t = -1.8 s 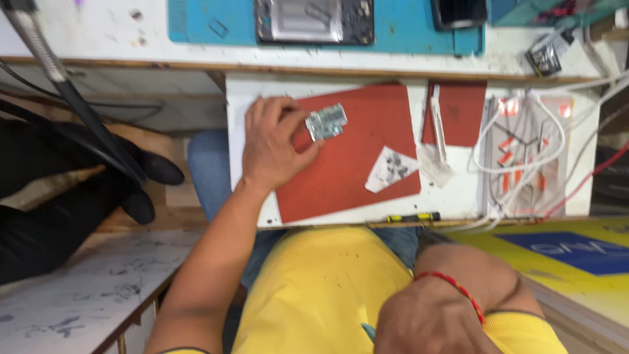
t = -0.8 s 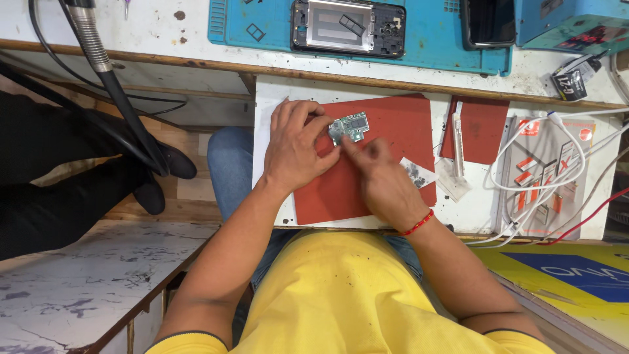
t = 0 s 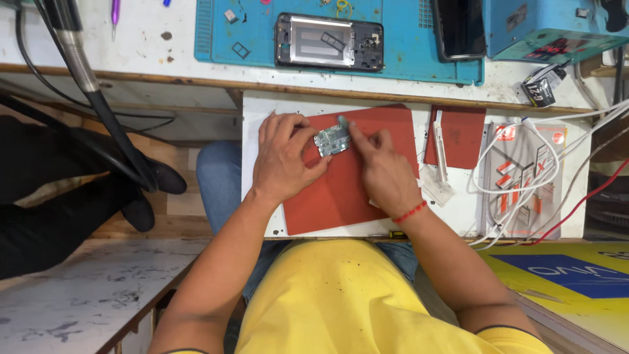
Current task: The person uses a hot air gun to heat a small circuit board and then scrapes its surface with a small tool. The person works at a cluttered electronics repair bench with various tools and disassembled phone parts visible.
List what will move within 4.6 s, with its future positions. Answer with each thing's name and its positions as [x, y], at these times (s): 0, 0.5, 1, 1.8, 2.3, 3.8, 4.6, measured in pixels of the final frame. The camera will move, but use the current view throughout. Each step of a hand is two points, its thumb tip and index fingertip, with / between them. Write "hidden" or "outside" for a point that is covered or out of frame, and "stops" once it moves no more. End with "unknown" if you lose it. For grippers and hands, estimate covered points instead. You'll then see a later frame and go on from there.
small purple and teal brush: [350, 132] [349, 130] [334, 147] [327, 137] [342, 139] [353, 136] [360, 156]
right hand: [368, 169]/[345, 137] [368, 170]/[347, 136] [358, 170]/[333, 139] [352, 167]/[331, 139] [363, 172]/[343, 146] [380, 172]/[358, 142] [379, 170]/[358, 139]

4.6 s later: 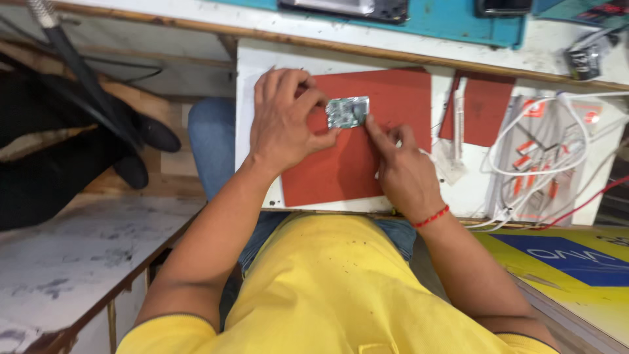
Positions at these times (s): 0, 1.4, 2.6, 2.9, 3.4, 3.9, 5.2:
small purple and teal brush: [367, 123] [360, 115] [359, 99] [352, 124] [356, 130] [351, 126] [342, 130]
left hand: [334, 127]/[322, 101] [333, 127]/[324, 95] [334, 127]/[326, 97] [331, 130]/[325, 97] [332, 136]/[326, 107] stops
right hand: [386, 140]/[366, 103] [375, 132]/[360, 100] [371, 136]/[356, 106] [378, 146]/[356, 112] [376, 147]/[355, 111] [376, 148]/[353, 113] [370, 151]/[345, 114]

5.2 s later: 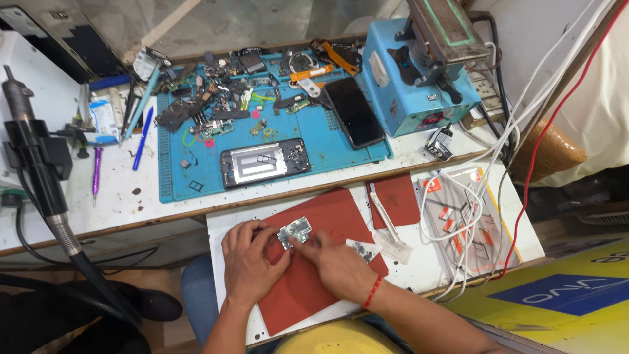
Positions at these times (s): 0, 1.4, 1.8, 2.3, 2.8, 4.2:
small green circuit board: [294, 232] [295, 222] [297, 226] [296, 225] [295, 228] [297, 219]
small purple and teal brush: [295, 242] [298, 231] [304, 227] [308, 214] [306, 216] [303, 220]
left hand: [288, 253]/[276, 231] [292, 244]/[278, 223] [292, 245]/[278, 225] [295, 249]/[281, 227] [294, 246]/[279, 226] [290, 237]/[277, 219]
right hand: [322, 251]/[294, 229] [324, 243]/[298, 227] [330, 243]/[302, 223] [332, 240]/[308, 220] [326, 241]/[305, 220] [327, 237]/[301, 218]

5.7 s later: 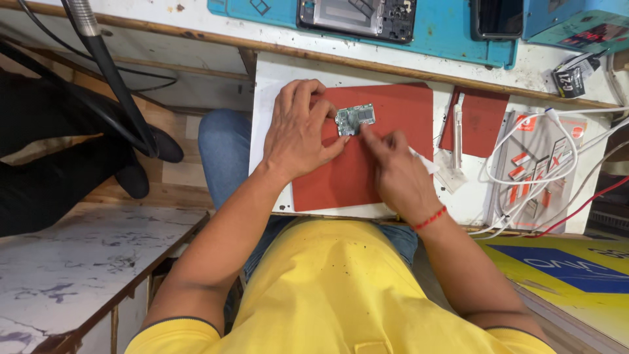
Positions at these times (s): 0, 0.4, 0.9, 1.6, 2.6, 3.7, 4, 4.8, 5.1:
small purple and teal brush: [364, 131] [362, 108] [367, 132] [369, 120] [361, 130] [358, 128] [356, 131] [361, 135] [360, 138]

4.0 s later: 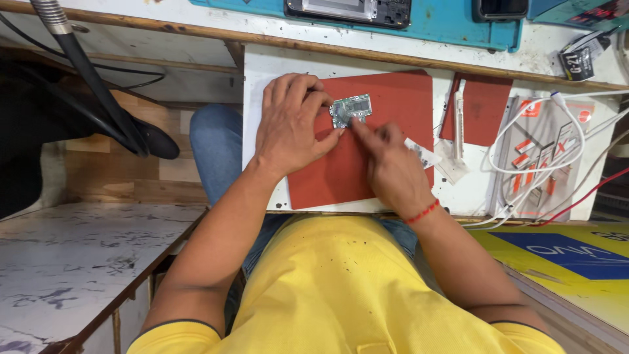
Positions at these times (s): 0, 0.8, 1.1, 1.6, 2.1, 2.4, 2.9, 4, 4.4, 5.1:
small purple and teal brush: [355, 124] [360, 128] [360, 130] [348, 124] [345, 126] [355, 122] [368, 116] [369, 114] [369, 124] [371, 107]
right hand: [377, 147]/[357, 116] [381, 154]/[360, 120] [380, 155]/[359, 121] [379, 147]/[358, 116] [376, 145]/[347, 113] [384, 146]/[363, 112] [388, 140]/[371, 106] stops

